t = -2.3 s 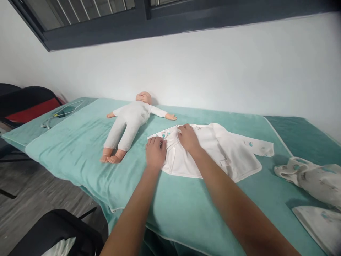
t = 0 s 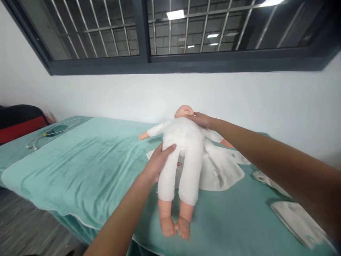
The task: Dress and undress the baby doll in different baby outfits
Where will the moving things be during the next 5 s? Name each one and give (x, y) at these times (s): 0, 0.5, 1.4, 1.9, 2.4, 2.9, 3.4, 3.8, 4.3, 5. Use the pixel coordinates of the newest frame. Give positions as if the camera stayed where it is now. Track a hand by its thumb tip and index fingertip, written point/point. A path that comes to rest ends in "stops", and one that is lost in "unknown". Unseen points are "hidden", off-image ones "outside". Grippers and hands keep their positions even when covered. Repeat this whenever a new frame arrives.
baby doll: (183, 139) (201, 154) (207, 156) (210, 157) (211, 157) (207, 156) (206, 150) (203, 151) (208, 151) (201, 155)
white printed baby shirt: (208, 162) (208, 162) (191, 165) (192, 164) (192, 164) (199, 163) (212, 159) (214, 160) (216, 159) (216, 158)
left hand: (175, 144)/(176, 143) (195, 160)/(193, 160) (170, 149)/(169, 149) (163, 146)/(164, 150) (167, 146)/(167, 147) (171, 149)/(170, 148) (182, 140)/(181, 142) (182, 140)/(182, 141) (178, 132)/(178, 133) (190, 133)/(188, 134)
right hand: (184, 117)/(188, 118) (198, 132)/(201, 125) (174, 145)/(175, 141) (174, 148)/(181, 147) (181, 138)/(181, 138) (222, 146)/(223, 151) (218, 146)/(217, 145) (214, 140)/(216, 138) (219, 142)/(219, 136) (212, 147)/(211, 138)

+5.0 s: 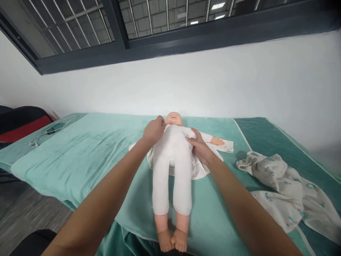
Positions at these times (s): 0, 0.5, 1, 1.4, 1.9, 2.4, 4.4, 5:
white printed baby shirt: (178, 151) (176, 152) (175, 150) (173, 148) (174, 149) (172, 148) (179, 145) (172, 147)
left hand: (166, 125)/(165, 126) (172, 137)/(173, 138) (166, 154)/(162, 158) (175, 147)/(177, 152) (130, 151)/(132, 141) (147, 139)/(150, 133) (191, 125)/(192, 128) (162, 129)/(164, 126)
right hand: (187, 138)/(191, 129) (186, 138)/(191, 129) (186, 138)/(191, 129) (186, 138)/(191, 130) (186, 138)/(192, 130) (185, 137)/(191, 129) (189, 145)/(184, 135) (181, 146)/(175, 144)

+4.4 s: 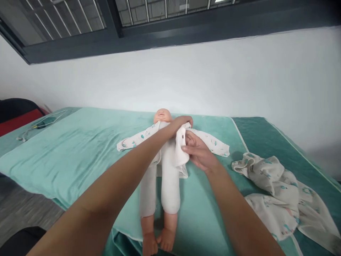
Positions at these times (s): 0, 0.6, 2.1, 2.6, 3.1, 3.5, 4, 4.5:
baby doll: (164, 151) (164, 151) (164, 151) (166, 142) (167, 139) stops
white printed baby shirt: (173, 145) (165, 147) (163, 148) (166, 139) (168, 137) (169, 137) (165, 138) (163, 138)
left hand: (186, 124)/(187, 127) (156, 127)/(157, 124) (131, 155)/(138, 152) (151, 135)/(157, 133) (138, 130)/(149, 128) (131, 132)/(139, 127) (146, 153)/(147, 141) (146, 154)/(148, 151)
right hand: (181, 146)/(177, 134) (173, 147)/(167, 144) unknown

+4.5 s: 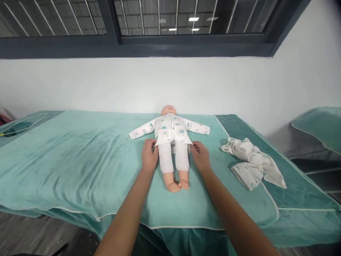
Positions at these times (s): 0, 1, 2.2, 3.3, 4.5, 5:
white printed baby shirt: (172, 130) (172, 132) (171, 134) (140, 138) stops
white printed baby pants: (254, 162) (254, 162) (249, 165) (169, 172) (163, 174) (173, 173)
left hand: (157, 146)/(158, 143) (139, 138)/(144, 145) (154, 153)/(156, 149) (163, 143)/(158, 118) (172, 138)/(166, 134) (190, 148)/(188, 148)
right hand: (192, 145)/(189, 145) (203, 137)/(204, 141) (230, 150)/(236, 153) (158, 146)/(165, 139) (169, 127)/(174, 135) (185, 102)/(179, 122)

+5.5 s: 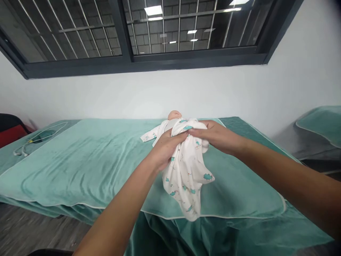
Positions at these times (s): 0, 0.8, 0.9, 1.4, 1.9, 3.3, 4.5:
white printed baby pants: (186, 165) (189, 169) (192, 171) (189, 187) (190, 194) (187, 160) (184, 151)
left hand: (192, 134)/(192, 129) (191, 146)/(192, 140) (195, 158)/(195, 147) (194, 169)/(194, 165) (199, 173)/(199, 174) (186, 136)/(185, 137) (183, 135)/(180, 134)
right hand: (188, 134)/(188, 139) (191, 127)/(182, 129) (193, 126)/(185, 130) (197, 174)/(190, 169) (198, 173)/(192, 176) (194, 137)/(193, 135) (185, 125)/(185, 130)

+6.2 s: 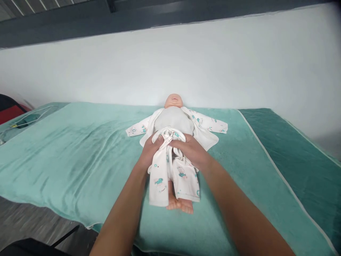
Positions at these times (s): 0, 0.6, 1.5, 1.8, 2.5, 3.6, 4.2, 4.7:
white printed baby pants: (173, 164) (172, 163) (188, 212) (185, 213) (184, 213) (172, 175) (173, 171) (176, 166)
left hand: (165, 135)/(168, 135) (163, 143)/(166, 135) (176, 235)/(174, 218) (166, 231)/(161, 219) (163, 227)/(162, 216) (152, 151)/(154, 147) (153, 147)/(156, 141) (149, 143)/(155, 143)
right hand: (167, 143)/(166, 142) (168, 153)/(163, 143) (176, 181)/(174, 184) (173, 184)/(175, 184) (172, 188)/(176, 184) (173, 164)/(173, 164) (170, 158)/(175, 159) (193, 130)/(197, 137)

